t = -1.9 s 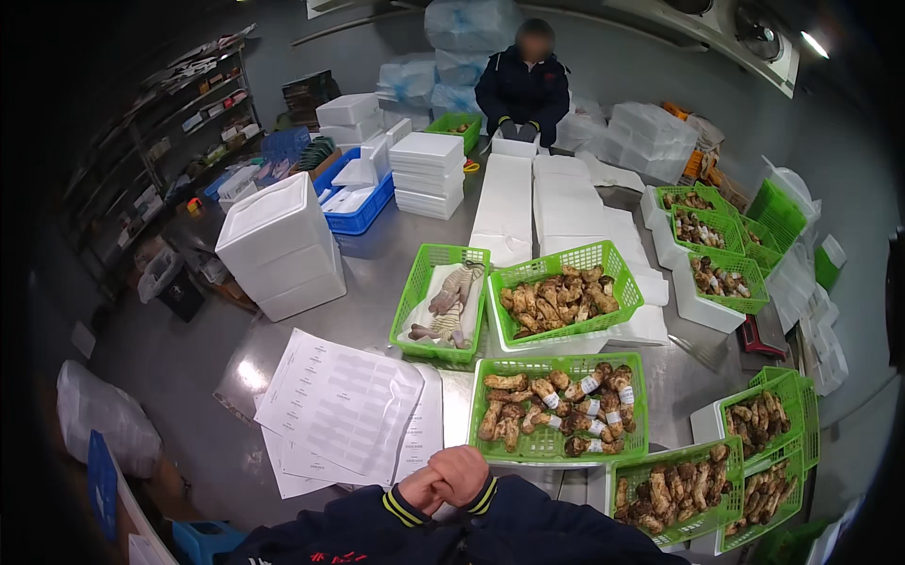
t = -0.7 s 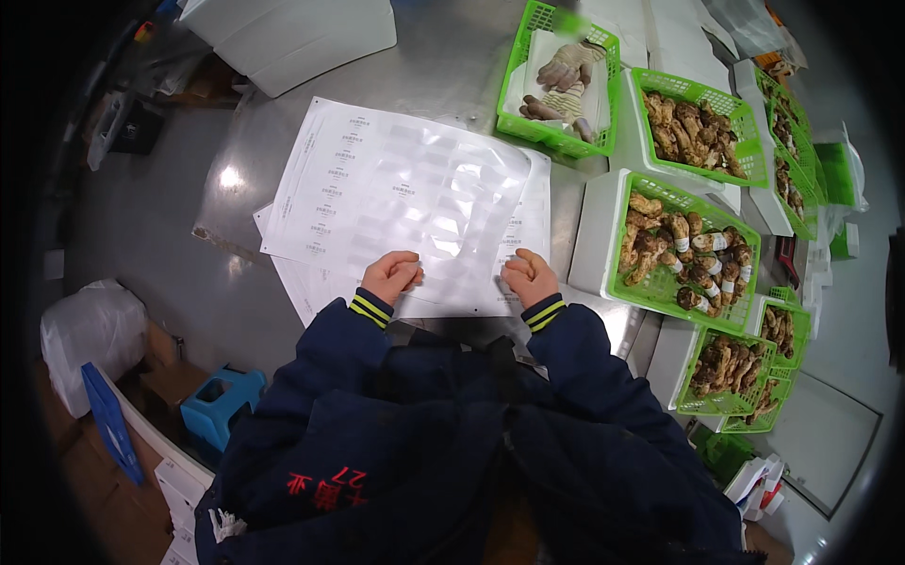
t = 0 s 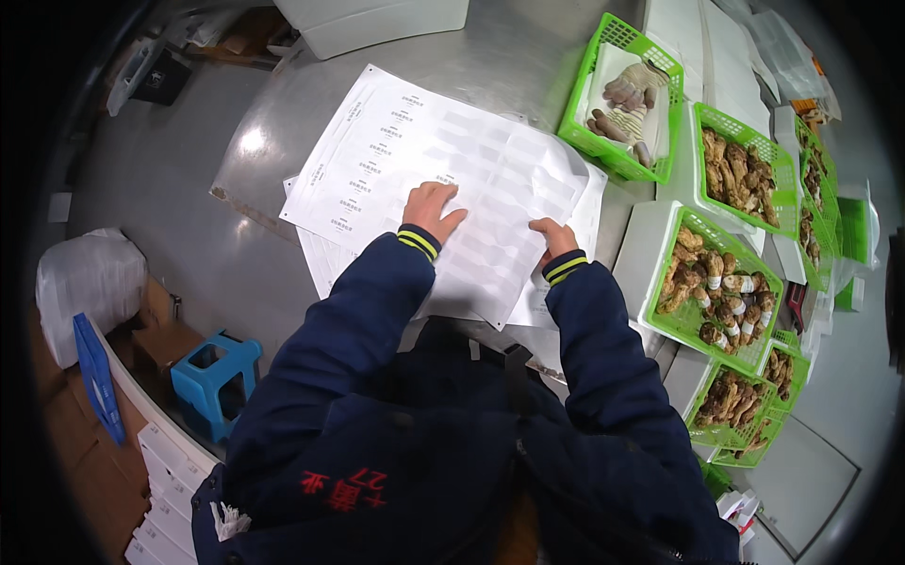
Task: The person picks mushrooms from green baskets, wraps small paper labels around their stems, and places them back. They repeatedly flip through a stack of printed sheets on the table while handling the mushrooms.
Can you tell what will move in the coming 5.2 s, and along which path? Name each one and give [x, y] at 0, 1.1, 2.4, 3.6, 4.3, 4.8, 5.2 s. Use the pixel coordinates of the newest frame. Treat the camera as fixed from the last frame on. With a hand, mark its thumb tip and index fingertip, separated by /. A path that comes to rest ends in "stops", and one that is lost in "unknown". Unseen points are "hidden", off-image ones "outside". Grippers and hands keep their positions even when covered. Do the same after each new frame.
white printed label sheet: [436, 195] [447, 175] [441, 190] [497, 207] stops
white paper label strip: hidden hidden hidden [653, 272] [745, 325] [757, 304] [726, 292]
long-stemmed brown mushroom: [670, 280] [670, 280] [670, 280] [670, 280] [673, 265] [689, 279] [684, 291]
left hand: [461, 213]/[456, 191] [472, 201]/[473, 200] [468, 199]/[467, 200] [639, 283]/[661, 271] [674, 286]/[672, 266] [693, 253]/[700, 261] [691, 288]/[686, 262]
right hand: [533, 226]/[531, 225] [526, 227]/[526, 213] [525, 218]/[515, 221] [647, 284]/[646, 267] [745, 362]/[745, 358] [757, 341]/[758, 342] [742, 324]/[740, 325]

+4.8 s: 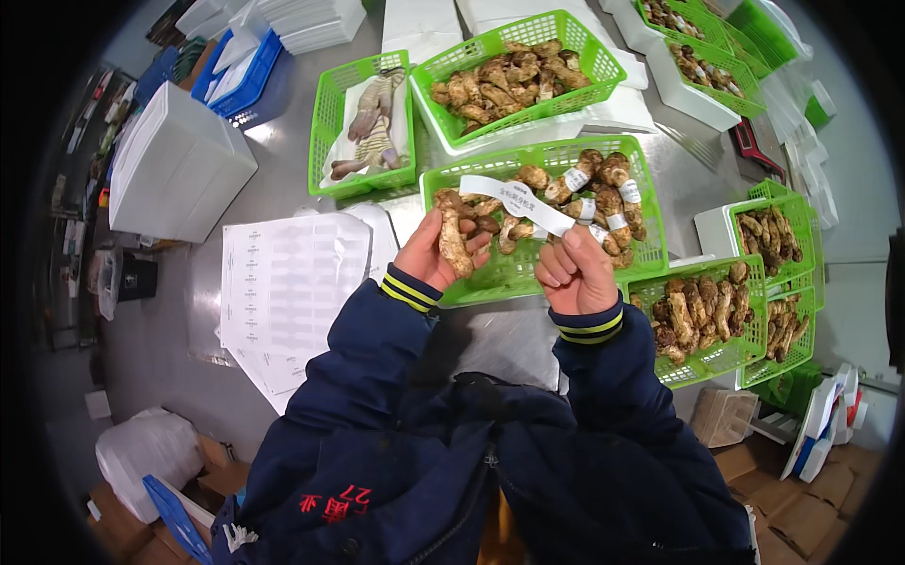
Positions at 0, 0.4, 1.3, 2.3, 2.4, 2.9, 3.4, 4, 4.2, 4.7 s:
white paper label strip: [518, 201] [445, 227] [424, 233] [432, 260] [432, 259] [429, 230] [449, 224] [446, 249] [448, 260] [475, 281]
long-stemmed brown mushroom: [452, 236] [438, 256] [425, 226] [440, 245] [441, 246] [439, 221] [462, 209] [446, 245] [447, 257] [472, 278]
left hand: [434, 212]/[463, 208] [430, 249]/[440, 223] [395, 223]/[419, 206] [408, 233]/[447, 221] [406, 236]/[445, 222] [416, 220]/[437, 201] [437, 220]/[429, 201] [438, 250]/[457, 233] [437, 259]/[468, 254] [461, 268]/[485, 275]
right hand: [572, 237]/[569, 238] [506, 239]/[503, 242] [478, 246]/[478, 251] [448, 252]/[467, 241] [448, 252]/[471, 242] [436, 268]/[459, 237] [440, 248]/[457, 227] [455, 276]/[436, 256] [475, 275]/[431, 286] [507, 302]/[457, 309]

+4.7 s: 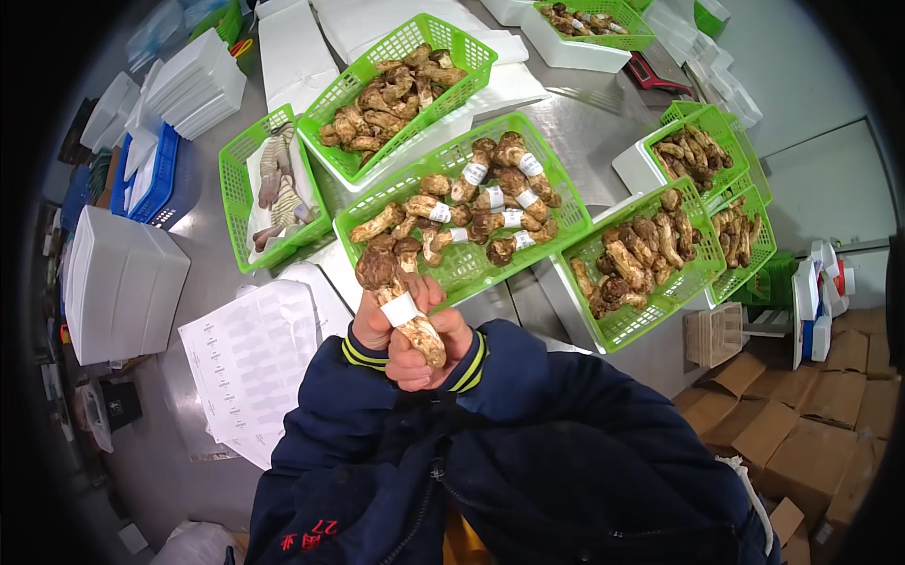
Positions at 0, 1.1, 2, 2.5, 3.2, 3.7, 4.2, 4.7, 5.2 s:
white paper label strip: [400, 309] hidden hidden hidden hidden hidden [516, 241] stops
long-stemmed brown mushroom: [399, 307] hidden hidden hidden hidden hidden [504, 245] stops
white paper label strip: hidden hidden hidden [197, 421] [180, 367] [233, 379] [325, 314] [481, 201] [517, 196]
left hand: [383, 303]/[410, 300] [345, 361]/[356, 365] [229, 426]/[231, 425] [220, 443]/[223, 433] [220, 445]/[204, 440] [237, 382]/[248, 378] [338, 317]/[347, 313] [398, 286]/[377, 259] [431, 263]/[411, 237]
right hand: [437, 318]/[393, 342] [394, 364]/[400, 357] [258, 411]/[258, 412] [217, 440]/[209, 435] [196, 378]/[192, 376] [263, 390]/[240, 391] [363, 323]/[365, 320] [527, 237]/[526, 231] [548, 245]/[549, 229]

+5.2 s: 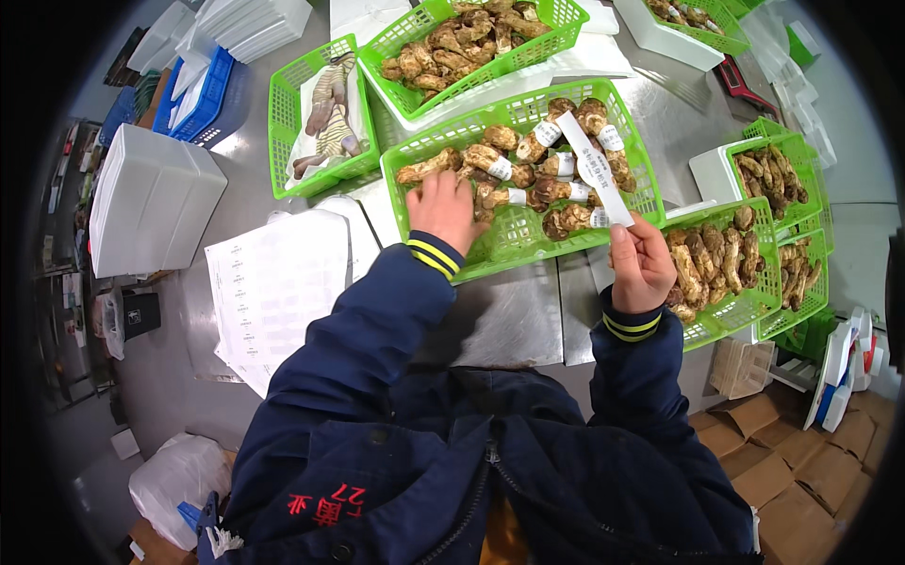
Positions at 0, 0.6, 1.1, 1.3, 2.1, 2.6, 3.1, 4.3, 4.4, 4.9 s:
white paper label strip: [595, 168] [560, 164] [548, 165] [561, 159] [523, 146] [382, 182] [346, 201] [351, 218] [351, 217] [354, 232]
dark-capped mushroom: [484, 199] hidden hidden hidden [440, 180] [364, 218] [332, 223] [345, 200] [344, 200] [350, 214]
small labeled mushroom: [516, 196] [508, 198] [502, 215] [510, 233] [482, 248] stops
left hand: [483, 221]/[466, 188] [483, 201]/[468, 189] [490, 222]/[484, 179] [489, 231]/[503, 193] [441, 194]/[441, 169] [361, 246]/[357, 201] [321, 245]/[328, 199] [314, 219]/[335, 191] [312, 220]/[334, 192] [321, 221]/[344, 203]
right hand: [618, 232]/[622, 214] [602, 225]/[602, 209] [592, 223]/[591, 209] [603, 219]/[602, 206] [563, 199]/[563, 188] [449, 205]/[440, 206] [408, 224]/[401, 224] [395, 219]/[405, 221] [395, 219]/[404, 221] [379, 224]/[386, 220]

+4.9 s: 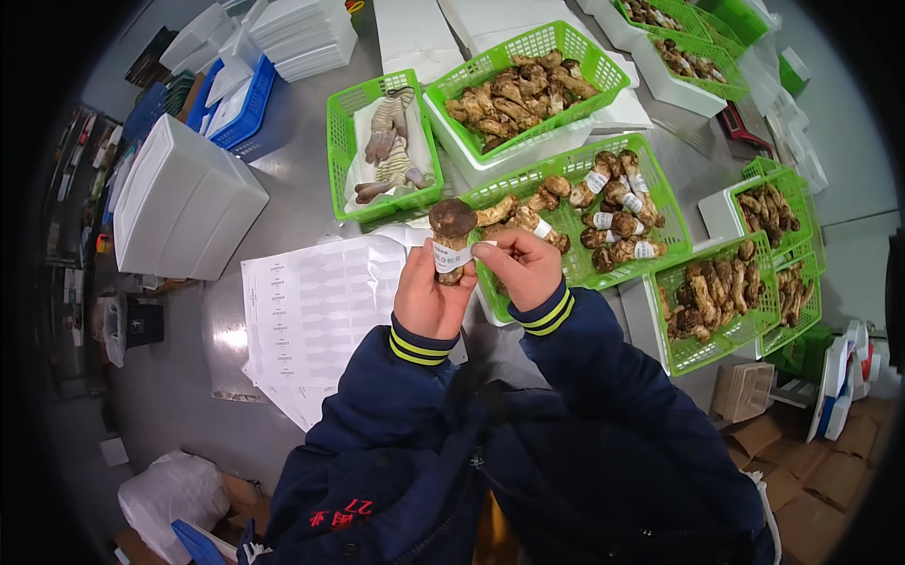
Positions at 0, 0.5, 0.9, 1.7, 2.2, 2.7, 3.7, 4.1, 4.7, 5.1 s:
white paper label strip: [451, 256] [456, 266] [465, 274] [454, 242] [464, 238] hidden hidden hidden [548, 236] [534, 234]
dark-capped mushroom: [451, 239] [456, 246] [465, 252] [462, 228] [476, 212] [509, 206] [539, 204] [552, 204] [548, 215] [539, 212]
left hand: [424, 243]/[446, 228] [439, 247]/[471, 235] [463, 254]/[500, 246] [431, 232]/[451, 222] [454, 236]/[452, 214] [476, 235]/[454, 203] [538, 231]/[524, 202] [530, 234]/[512, 198] [524, 234]/[510, 204] [525, 241]/[478, 183]
right hand: [481, 250]/[484, 247] [478, 258]/[489, 244] [484, 255]/[463, 252] [477, 274]/[487, 251] [466, 262]/[479, 230] [493, 255]/[489, 231] [553, 254]/[555, 232] [548, 257]/[542, 230] [550, 251]/[539, 224] [544, 248]/[527, 228]

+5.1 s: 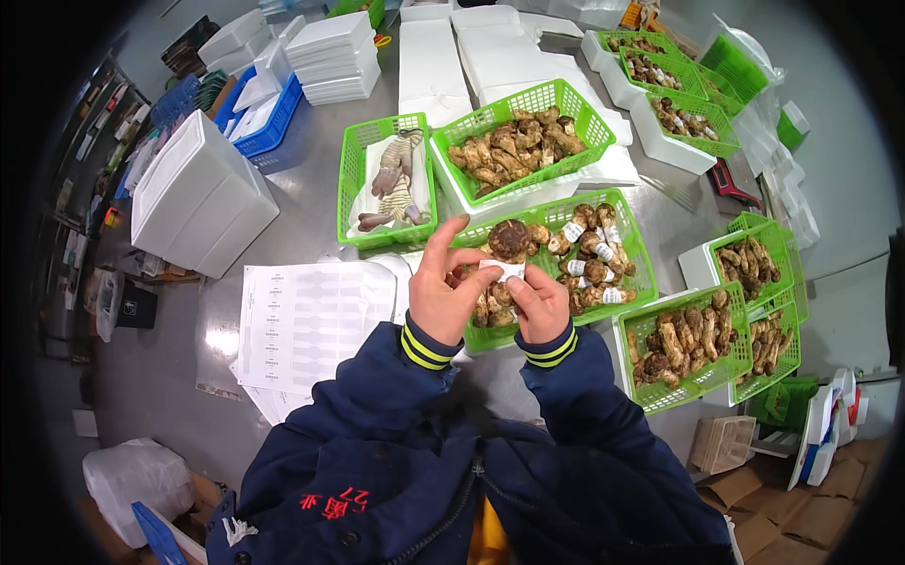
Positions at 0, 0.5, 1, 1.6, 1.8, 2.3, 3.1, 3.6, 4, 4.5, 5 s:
white printed label sheet: [314, 332] [314, 332] [314, 332] [314, 332] [314, 332] [314, 332] [314, 332] [314, 332] [314, 332] [321, 321] [295, 326]
white paper label strip: [505, 270] [493, 304] [488, 310] [489, 298] [489, 294] [509, 253] hidden hidden hidden hidden hidden
dark-capped mushroom: [511, 251] [487, 285] [483, 292] [480, 283] [481, 281] [505, 249] hidden hidden hidden hidden hidden
left hand: [495, 275]/[460, 222] [478, 311]/[505, 290] [479, 311]/[493, 288] [480, 300]/[498, 289] [479, 301]/[498, 287] [437, 292]/[446, 282] [427, 361]/[435, 354] [370, 370]/[382, 364] [266, 383]/[263, 384] [255, 325]/[253, 321] [243, 338]/[246, 336]
right hand: [513, 283]/[500, 265] [506, 309]/[472, 300] [503, 312]/[468, 314] [512, 308]/[472, 299] [515, 306]/[473, 302] [508, 283]/[523, 266] [552, 290]/[568, 284] [391, 335]/[408, 344] [328, 367]/[328, 360] [292, 344]/[290, 336] [246, 336]/[240, 328]

